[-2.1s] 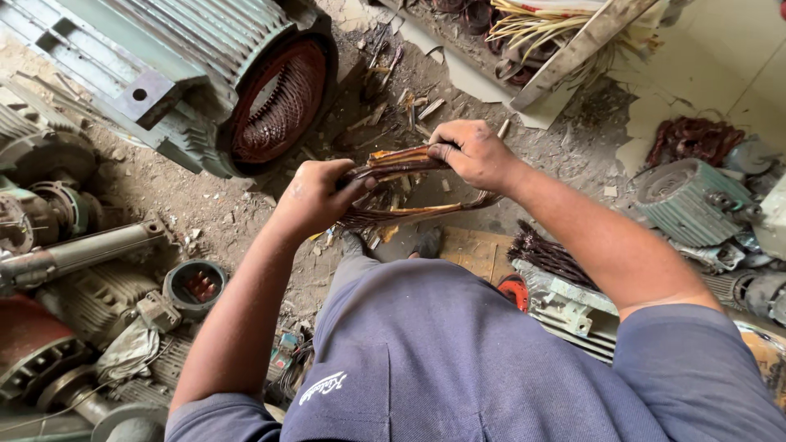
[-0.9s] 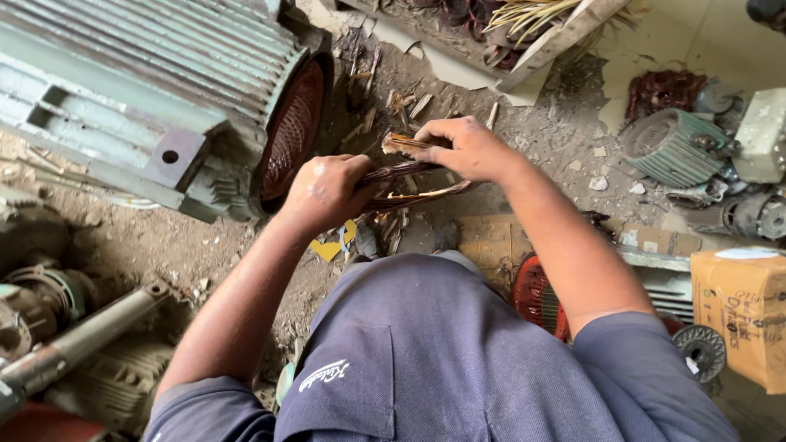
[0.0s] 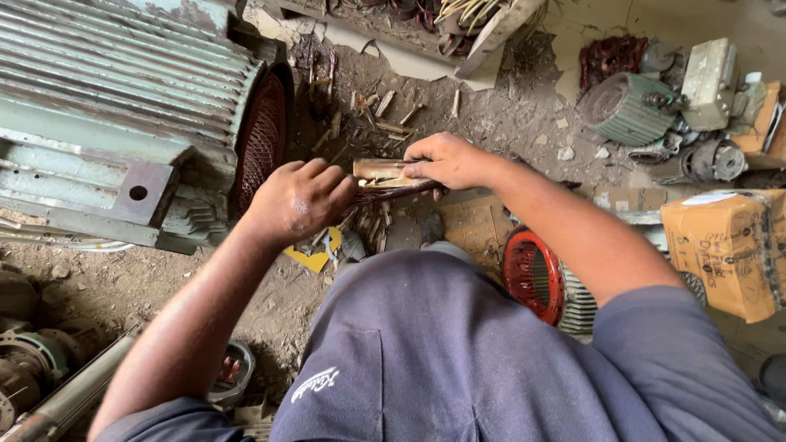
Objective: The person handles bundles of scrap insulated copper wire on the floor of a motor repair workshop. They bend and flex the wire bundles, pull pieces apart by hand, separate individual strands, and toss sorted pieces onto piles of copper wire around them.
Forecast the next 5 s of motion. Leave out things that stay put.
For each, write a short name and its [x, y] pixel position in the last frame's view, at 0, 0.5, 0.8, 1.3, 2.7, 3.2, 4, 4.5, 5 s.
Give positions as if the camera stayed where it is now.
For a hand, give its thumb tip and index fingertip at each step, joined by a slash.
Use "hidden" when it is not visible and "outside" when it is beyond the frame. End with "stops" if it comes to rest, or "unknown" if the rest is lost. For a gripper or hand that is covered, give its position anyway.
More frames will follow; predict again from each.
looped copper wire bundle: [387, 190] [388, 195] [377, 198] [356, 193] [340, 209] [346, 154] [438, 172] [449, 141] [450, 142]
tan insulation paper strip: [381, 168] [393, 136] [408, 94] hidden hidden hidden hidden hidden hidden
left hand: [343, 202]/[341, 184] [358, 235]/[349, 203] [349, 242]/[340, 223] [346, 238]/[342, 223] [319, 252]/[321, 243] [335, 202]/[303, 137] [414, 215]/[410, 210] [425, 198]/[423, 182] [422, 185]/[422, 179]
right hand: [409, 168]/[410, 169] [414, 143]/[410, 144] [412, 125]/[419, 97] [379, 220]/[366, 214] [369, 188]/[341, 147] [384, 156]/[385, 145] [467, 200]/[446, 192] [479, 169]/[466, 160] [481, 162]/[474, 155]

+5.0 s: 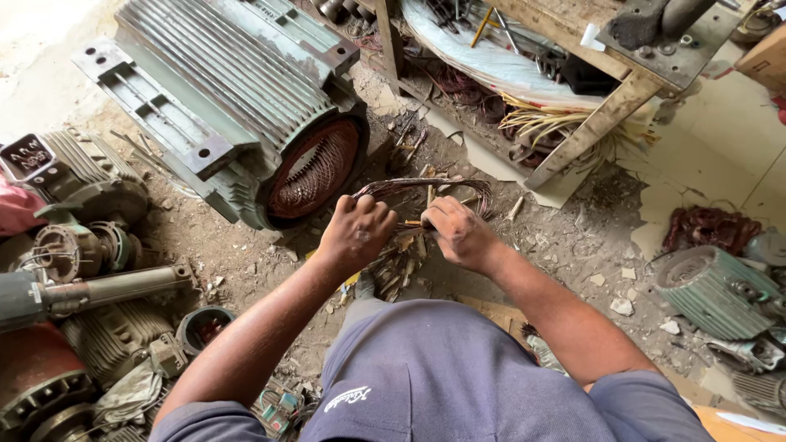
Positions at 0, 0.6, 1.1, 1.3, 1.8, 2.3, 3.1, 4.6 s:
looped copper wire bundle: [415, 203] [425, 209] [430, 211] [438, 205] [444, 210] [452, 207] [435, 201] [394, 175]
left hand: [381, 227]/[382, 223] [390, 232]/[391, 229] [398, 232]/[396, 229] [400, 229]/[399, 225] [404, 234]/[405, 231] [399, 231]/[399, 231] [386, 226]/[390, 219] [349, 176]/[364, 166]
right hand: [437, 231]/[427, 219] [445, 237]/[437, 226] [455, 236]/[451, 227] [471, 232]/[465, 221] [483, 242]/[475, 230] [490, 239]/[482, 228] [475, 237]/[469, 223] [414, 206]/[417, 207]

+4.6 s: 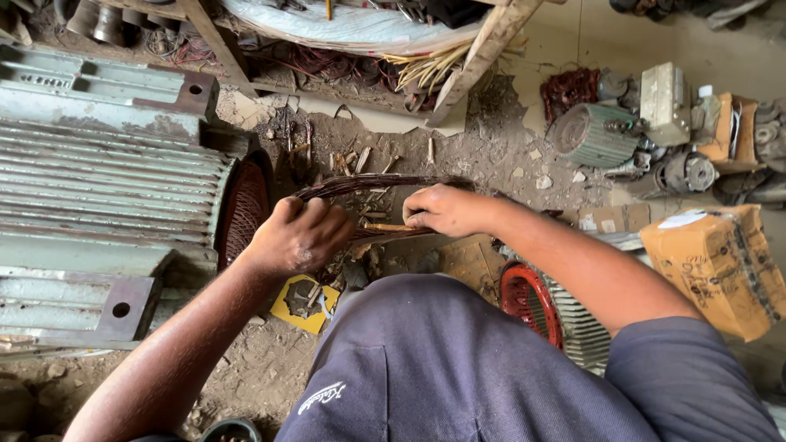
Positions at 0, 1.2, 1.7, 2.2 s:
left hand: [336, 235]/[347, 217] [329, 251]/[339, 236] [333, 254]/[340, 236] [326, 248]/[334, 231]
right hand: [414, 224]/[415, 222] [442, 248]/[428, 237] [425, 243]/[419, 234] [418, 237]/[413, 230]

